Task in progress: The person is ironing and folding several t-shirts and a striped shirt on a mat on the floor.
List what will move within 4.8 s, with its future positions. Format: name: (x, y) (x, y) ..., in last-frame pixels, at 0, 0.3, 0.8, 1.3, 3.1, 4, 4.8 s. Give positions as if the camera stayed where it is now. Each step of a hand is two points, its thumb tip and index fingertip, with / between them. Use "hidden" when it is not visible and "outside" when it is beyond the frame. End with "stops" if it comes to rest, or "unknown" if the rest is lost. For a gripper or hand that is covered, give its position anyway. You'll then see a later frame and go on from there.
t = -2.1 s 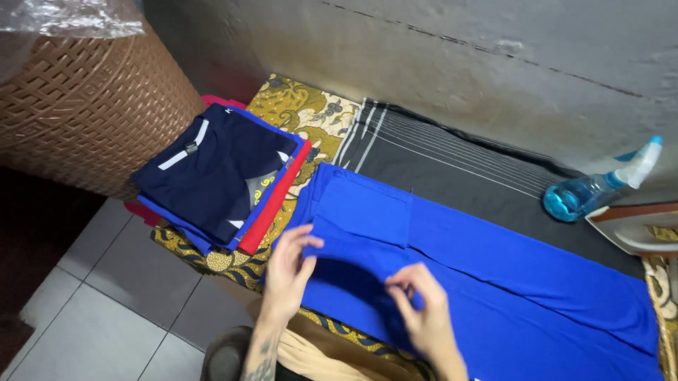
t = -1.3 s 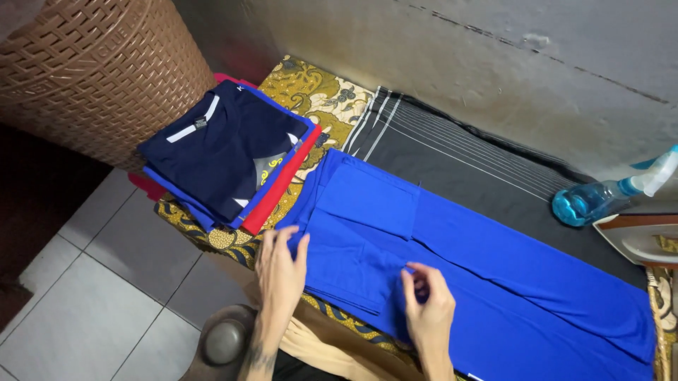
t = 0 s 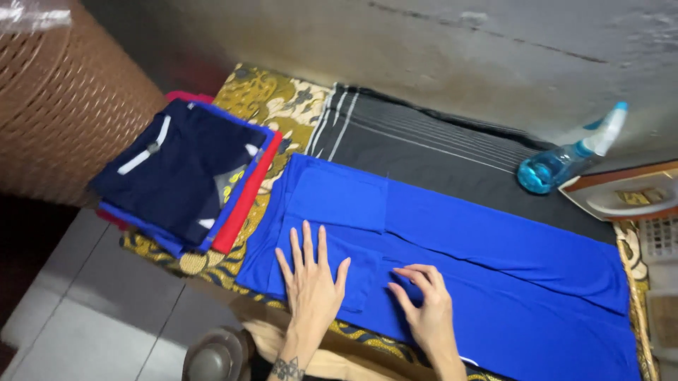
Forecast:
orange and white clothes iron: (630, 194) (630, 194) (641, 185) outside (330, 254) (326, 281) (326, 269)
left hand: (347, 260)/(321, 226) (457, 281)/(449, 243) (499, 290)/(497, 254) (502, 292)/(497, 263) unknown
right hand: (391, 284)/(395, 272) (568, 256)/(579, 250) (652, 198)/outside outside (316, 250)/(336, 239) (314, 285)/(332, 265) (319, 268)/(337, 254)

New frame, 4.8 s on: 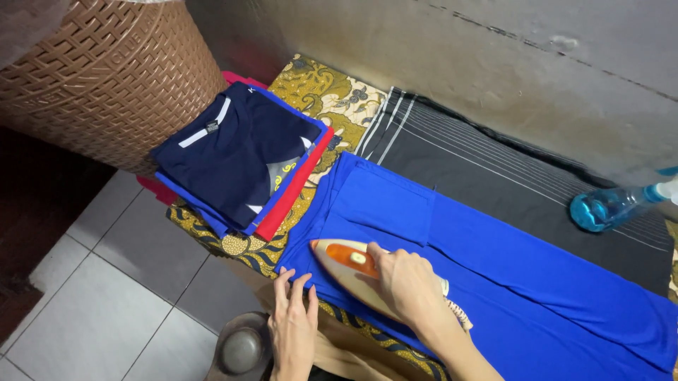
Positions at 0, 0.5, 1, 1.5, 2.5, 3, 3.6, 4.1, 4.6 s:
orange and white clothes iron: (360, 273) (365, 269) (368, 294) (468, 346) outside outside outside outside outside
left hand: (313, 290)/(310, 277) (312, 289)/(310, 277) (312, 287)/(307, 277) (317, 284)/(319, 271) (525, 302)/(525, 270) (532, 301)/(534, 268) (532, 299)/(533, 266) (533, 301)/(535, 267) (534, 304)/(534, 271)
right hand: (360, 272)/(380, 261) (363, 268)/(385, 256) (369, 295)/(385, 277) (476, 352)/(492, 342) outside outside outside outside (655, 339)/outside

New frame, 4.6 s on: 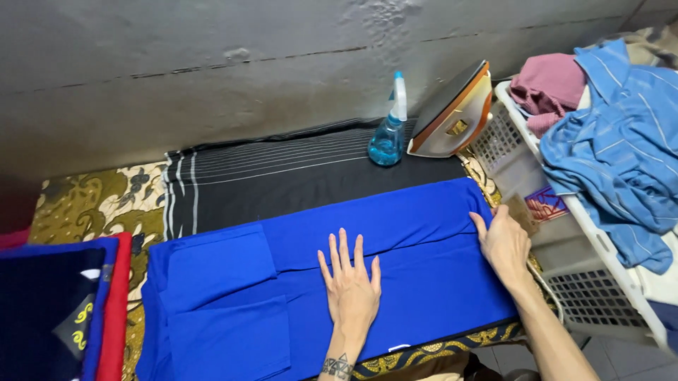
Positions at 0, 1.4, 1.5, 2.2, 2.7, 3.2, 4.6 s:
blue t-shirt with white Bandung print: (334, 284) (338, 289) (328, 291) (284, 296) stops
left hand: (375, 260)/(360, 234) (375, 256)/(361, 240) (364, 239)/(360, 232) (317, 220)/(309, 219) (306, 219)/(292, 225) (294, 241)/(294, 219) (346, 300)/(323, 270)
right hand: (472, 214)/(495, 218) (463, 209)/(479, 202) (426, 216)/(438, 211) (323, 341)/(344, 300) (314, 354)/(306, 332) (380, 220)/(374, 207) (368, 308)/(375, 270)

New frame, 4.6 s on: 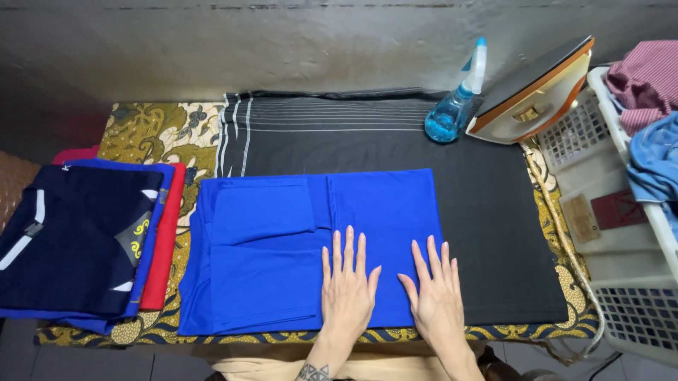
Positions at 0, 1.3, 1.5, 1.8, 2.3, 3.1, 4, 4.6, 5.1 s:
orange and white clothes iron: (532, 101) (536, 101) (534, 100) (562, 136) (456, 275) (433, 253) (401, 230) (370, 237) (368, 279)
left hand: (380, 266)/(363, 233) (426, 204)/(414, 176) (426, 204)/(414, 176) (420, 205)/(411, 173) (398, 205)/(404, 176) (390, 204)/(394, 180) (342, 218)/(337, 196) (335, 222)/(333, 197) (320, 219)/(326, 201)
right hand: (400, 279)/(414, 243) (535, 122)/(580, 107) (543, 116)/(559, 113) (576, 167)/(598, 160) (465, 281)/(488, 278) (446, 249)/(459, 231) (410, 212)/(425, 192) (381, 219)/(395, 213) (381, 263)/(390, 245)

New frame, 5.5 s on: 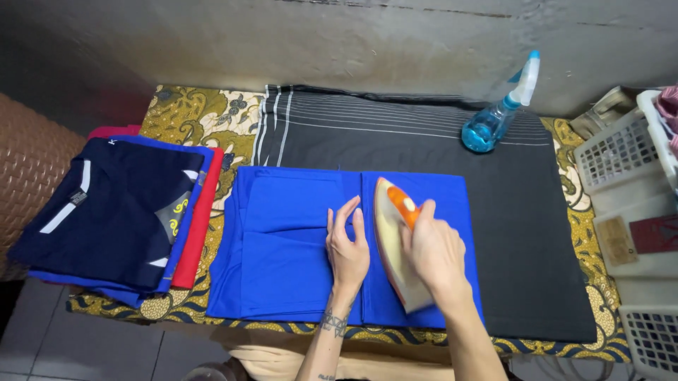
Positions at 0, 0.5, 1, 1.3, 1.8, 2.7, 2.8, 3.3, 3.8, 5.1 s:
orange and white clothes iron: (403, 241) (406, 315) (497, 309) (439, 301) (419, 225) (450, 315) (460, 318) (507, 258) (557, 162) (558, 164)
left hand: (356, 211)/(359, 198) (346, 214)/(356, 201) (376, 221)/(379, 206) (373, 220)/(376, 202) (370, 223)/(373, 203) (370, 224)/(373, 201) (376, 220)/(375, 200) (441, 256)/(427, 223) (461, 275)/(443, 233) (496, 322)/(457, 311)
right hand: (405, 230)/(424, 220) (414, 318)/(427, 313) (501, 315)/(523, 309) (450, 306)/(468, 292) (424, 209)/(435, 196) (466, 330)/(481, 313) (472, 329)/(491, 319) (539, 258)/(541, 258) (573, 171)/(590, 174) (458, 182)/(465, 193)

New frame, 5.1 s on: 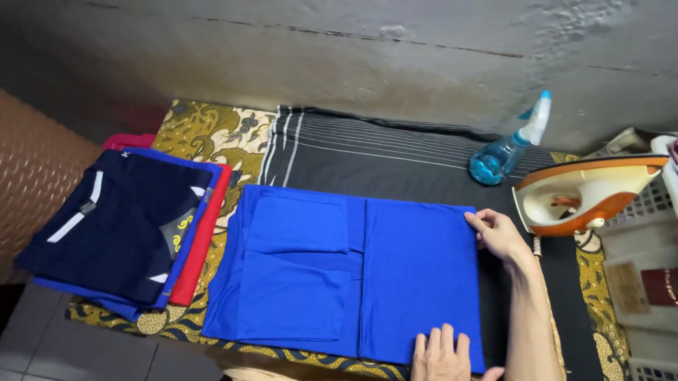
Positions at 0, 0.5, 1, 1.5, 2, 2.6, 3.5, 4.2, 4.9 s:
blue t-shirt with white Bandung print: (350, 275) (349, 279) (341, 278) (270, 273) (263, 275) (283, 245) (412, 250) (414, 264) (412, 264)
left hand: (498, 365)/(458, 349) (486, 361)/(469, 344) (440, 357)/(433, 352) (193, 334)/(195, 315) (267, 314)/(249, 317) (303, 298)/(301, 270) (340, 281)/(334, 273) (344, 252)/(330, 247) (360, 203)/(351, 185)
right hand: (466, 213)/(472, 225) (464, 216)/(469, 222) (433, 193)/(428, 176) (224, 189)/(232, 191) (316, 186)/(329, 174) (355, 180)/(362, 178) (485, 305)/(495, 300) (485, 267)/(498, 264) (472, 221)/(485, 206)

